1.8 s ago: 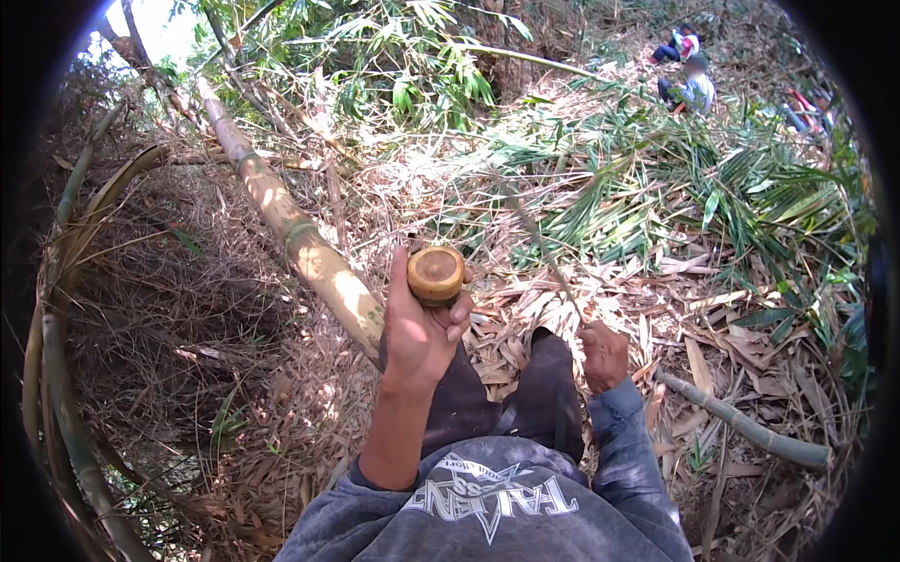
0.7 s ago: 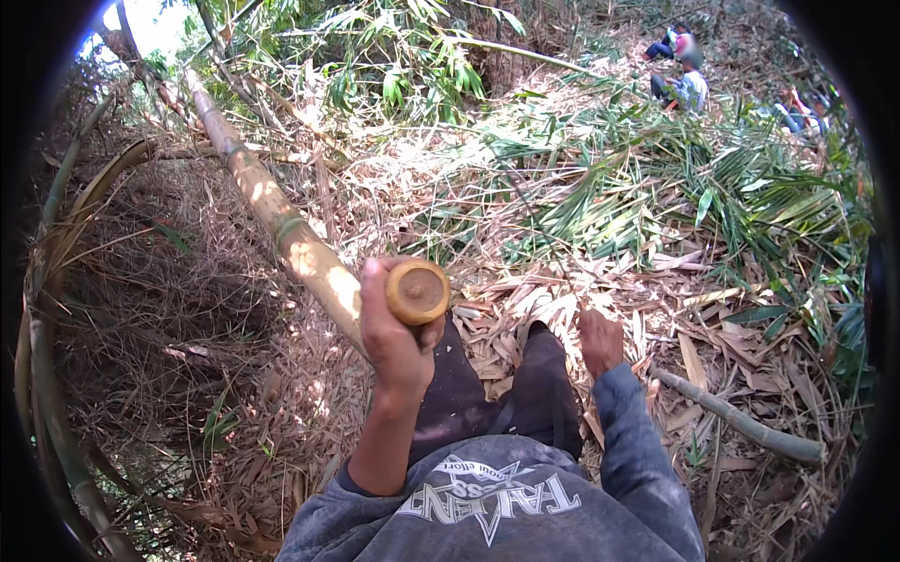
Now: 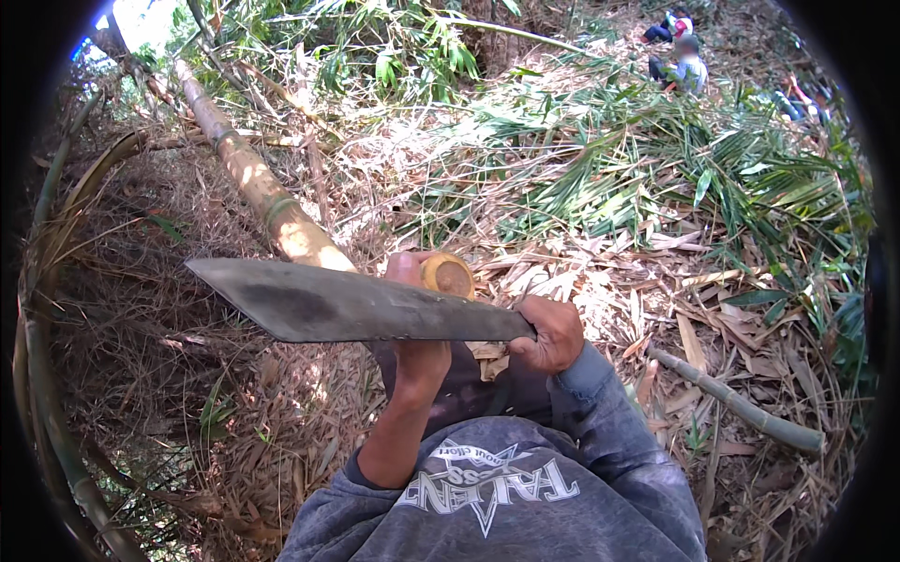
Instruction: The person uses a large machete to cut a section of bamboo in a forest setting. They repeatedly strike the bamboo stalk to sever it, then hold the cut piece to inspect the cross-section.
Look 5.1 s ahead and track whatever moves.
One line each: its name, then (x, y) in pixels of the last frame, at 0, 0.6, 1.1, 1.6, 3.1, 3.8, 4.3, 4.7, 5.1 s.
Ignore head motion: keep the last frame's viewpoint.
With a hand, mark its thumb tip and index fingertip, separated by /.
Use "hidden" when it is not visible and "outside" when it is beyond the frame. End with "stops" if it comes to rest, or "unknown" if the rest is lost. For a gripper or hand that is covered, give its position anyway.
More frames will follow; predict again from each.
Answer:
short yellow bamboo section: (446, 277) (437, 272) (430, 279) (422, 262) (426, 272) (437, 270) (401, 290) (448, 269) (441, 278)
large machete: (380, 309) (475, 247) (372, 303) (545, 221) (403, 304) (374, 289) (554, 236) (397, 276) (396, 298)
left hand: (434, 274)/(434, 260) (403, 254)/(452, 266) (395, 279)/(412, 261) (376, 239)/(441, 256) (412, 305)/(397, 261) (394, 272)/(417, 258) (381, 273)/(403, 260) (398, 263)/(435, 266) (413, 297)/(420, 280)
right hand: (499, 343)/(515, 313) (547, 327)/(556, 327) (493, 345)/(521, 325) (581, 312)/(577, 329) (512, 328)/(523, 304) (498, 343)/(519, 316) (581, 308)/(584, 317) (513, 339)/(526, 321) (508, 334)/(515, 309)

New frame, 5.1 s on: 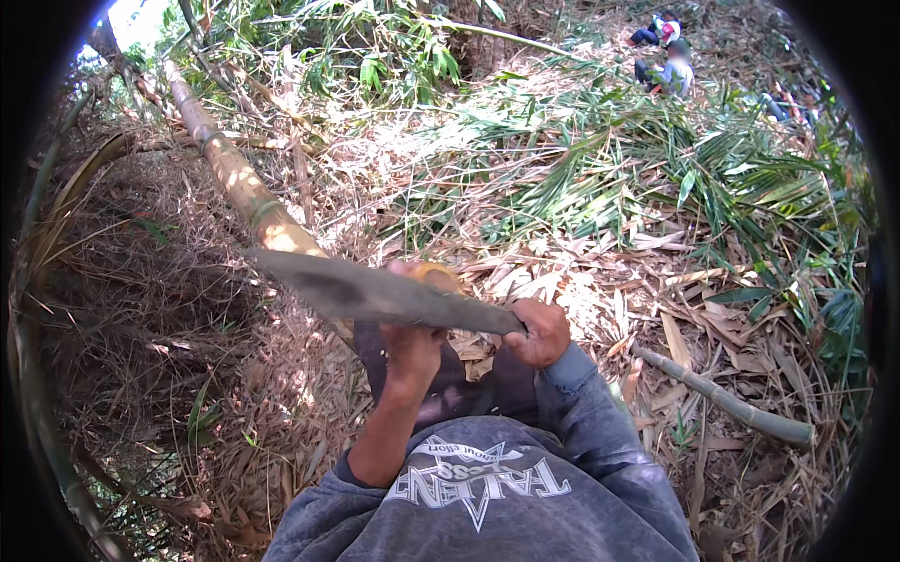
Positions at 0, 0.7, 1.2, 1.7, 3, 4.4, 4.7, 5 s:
short yellow bamboo section: (435, 277) (431, 294) (421, 292) (424, 305) (429, 311) (443, 310) (460, 312) (466, 313)
large machete: (387, 298) (616, 392) (661, 422) (655, 420) (604, 435) (622, 452) stops
left hand: (408, 295)/(414, 278) (413, 261)/(455, 274) (409, 256)/(442, 272) (413, 278)/(446, 292) (419, 278)/(448, 297) (432, 279)/(461, 296) (444, 276)/(475, 295) (450, 281)/(478, 308)
right hand: (498, 333)/(504, 309) (599, 423)/(610, 431) (665, 439)/(675, 440) (665, 438)/(674, 438) (576, 472)/(582, 477) (553, 453)/(553, 451) (549, 444)/(549, 433) (556, 433)/(555, 437)

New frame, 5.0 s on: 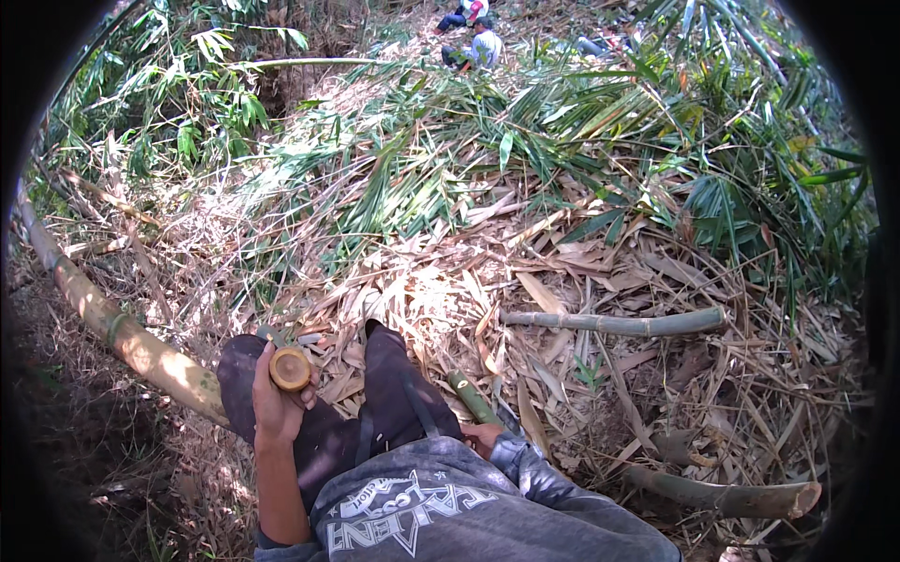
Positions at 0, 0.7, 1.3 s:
short yellow bamboo section: (291, 368) (276, 374) (275, 384)
left hand: (265, 345)/(300, 359) (251, 352)/(285, 357) (249, 362)/(284, 372)

